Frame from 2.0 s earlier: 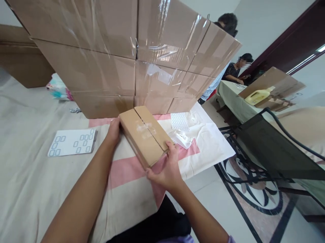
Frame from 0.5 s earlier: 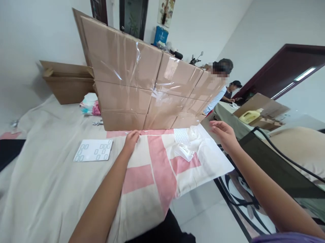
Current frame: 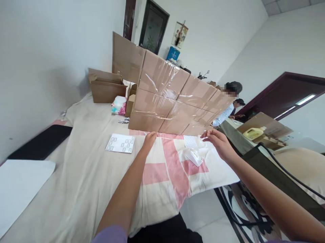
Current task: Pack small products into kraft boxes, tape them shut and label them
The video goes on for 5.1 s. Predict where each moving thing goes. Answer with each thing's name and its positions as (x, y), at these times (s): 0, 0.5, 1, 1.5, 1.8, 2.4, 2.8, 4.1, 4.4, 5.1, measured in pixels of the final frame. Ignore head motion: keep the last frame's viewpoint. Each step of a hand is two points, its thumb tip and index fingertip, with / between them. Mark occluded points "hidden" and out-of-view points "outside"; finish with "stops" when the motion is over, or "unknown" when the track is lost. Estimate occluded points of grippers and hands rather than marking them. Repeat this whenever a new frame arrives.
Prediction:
long kraft box with notched flaps: (108, 88) (108, 88) (108, 88) (108, 88) (108, 88) (108, 88) (109, 85) (101, 117) (95, 112) (53, 108)
left hand: (158, 134)/(157, 138) (158, 130)/(158, 135) (165, 129)/(166, 130) (148, 120)/(149, 123) (98, 112)/(101, 118) (68, 100)/(61, 100) (101, 86)/(101, 84) (105, 126)/(109, 126) (104, 123)/(99, 118) (66, 116)/outside
right hand: (206, 133)/(207, 138) (187, 122)/(180, 133) (175, 123)/(167, 128) (169, 127)/(161, 132) (146, 124)/(144, 130) (100, 105)/(99, 99) (105, 108)/(102, 104) (106, 75)/(118, 72) (102, 76)/(115, 73) (105, 104)/(126, 76)

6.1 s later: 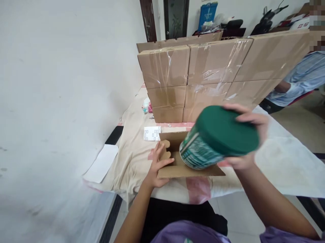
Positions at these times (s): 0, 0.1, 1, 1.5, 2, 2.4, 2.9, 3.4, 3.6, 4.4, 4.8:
long kraft box with notched flaps: (189, 159) (189, 157) (195, 159) (192, 156) (195, 150) (193, 148) (193, 149) (187, 135) stops
green canister: (216, 138) (196, 140) (176, 152) (185, 129) stops
white tape dispenser: (229, 147) (229, 147) (229, 147) (229, 147) (229, 147) (229, 147) (229, 147) (224, 148) (223, 151) (223, 148) (223, 148)
left hand: (171, 177)/(174, 161) (172, 175)/(173, 161) (167, 164)/(166, 162) (167, 164)/(167, 161) (172, 153)/(169, 138) (172, 150)/(178, 143) (200, 165)/(197, 148) (194, 145)/(192, 131) (193, 142)/(192, 130) (232, 171)/(239, 156) (231, 162)/(233, 147)
right hand: (195, 155)/(208, 116) (190, 158)/(199, 127) (181, 159)/(171, 155) (195, 147)/(191, 148) (230, 152)/(231, 134) (223, 146)/(215, 146) (226, 148)/(218, 148) (233, 149)/(233, 147) (237, 149)/(235, 151) (245, 149)/(234, 153) (238, 149)/(233, 153)

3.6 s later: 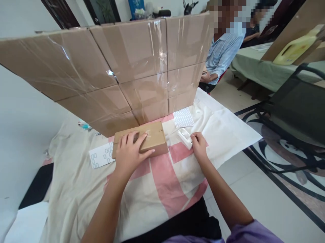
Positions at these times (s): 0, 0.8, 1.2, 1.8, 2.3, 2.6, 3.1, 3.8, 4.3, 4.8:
left hand: (151, 148)/(146, 134) (194, 157)/(195, 141) (192, 149)/(189, 134) (192, 146)/(183, 129) (193, 146)/(179, 128) stops
right hand: (192, 135)/(191, 138) (197, 133)/(191, 139) (193, 135)/(191, 140) (193, 140)/(196, 146) (195, 143)/(198, 149) (192, 142)/(198, 149) stops

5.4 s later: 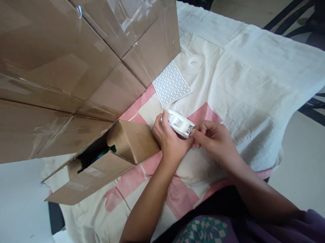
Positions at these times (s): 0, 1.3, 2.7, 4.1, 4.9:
left hand: (193, 131)/(165, 110) (193, 129)/(170, 113) (196, 131)/(171, 111) (198, 131)/(172, 110) (187, 141)/(176, 128)
right hand: (189, 130)/(204, 140) (191, 131)/(206, 139) (196, 135)/(209, 141) (201, 136)/(213, 140) (197, 139)/(214, 150)

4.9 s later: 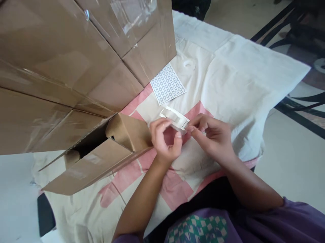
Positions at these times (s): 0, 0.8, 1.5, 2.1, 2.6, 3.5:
long kraft box with notched flaps: (97, 155) (97, 155) (108, 150) (106, 148) (109, 147) (106, 149)
strip of clear tape: (187, 130) (146, 189) (57, 165) (65, 161) (63, 159) (55, 167)
right hand: (190, 128)/(205, 138) (160, 143)/(178, 148) (117, 146)/(99, 144) (109, 152)/(105, 147) (111, 150)/(107, 148) (114, 146)/(108, 147)

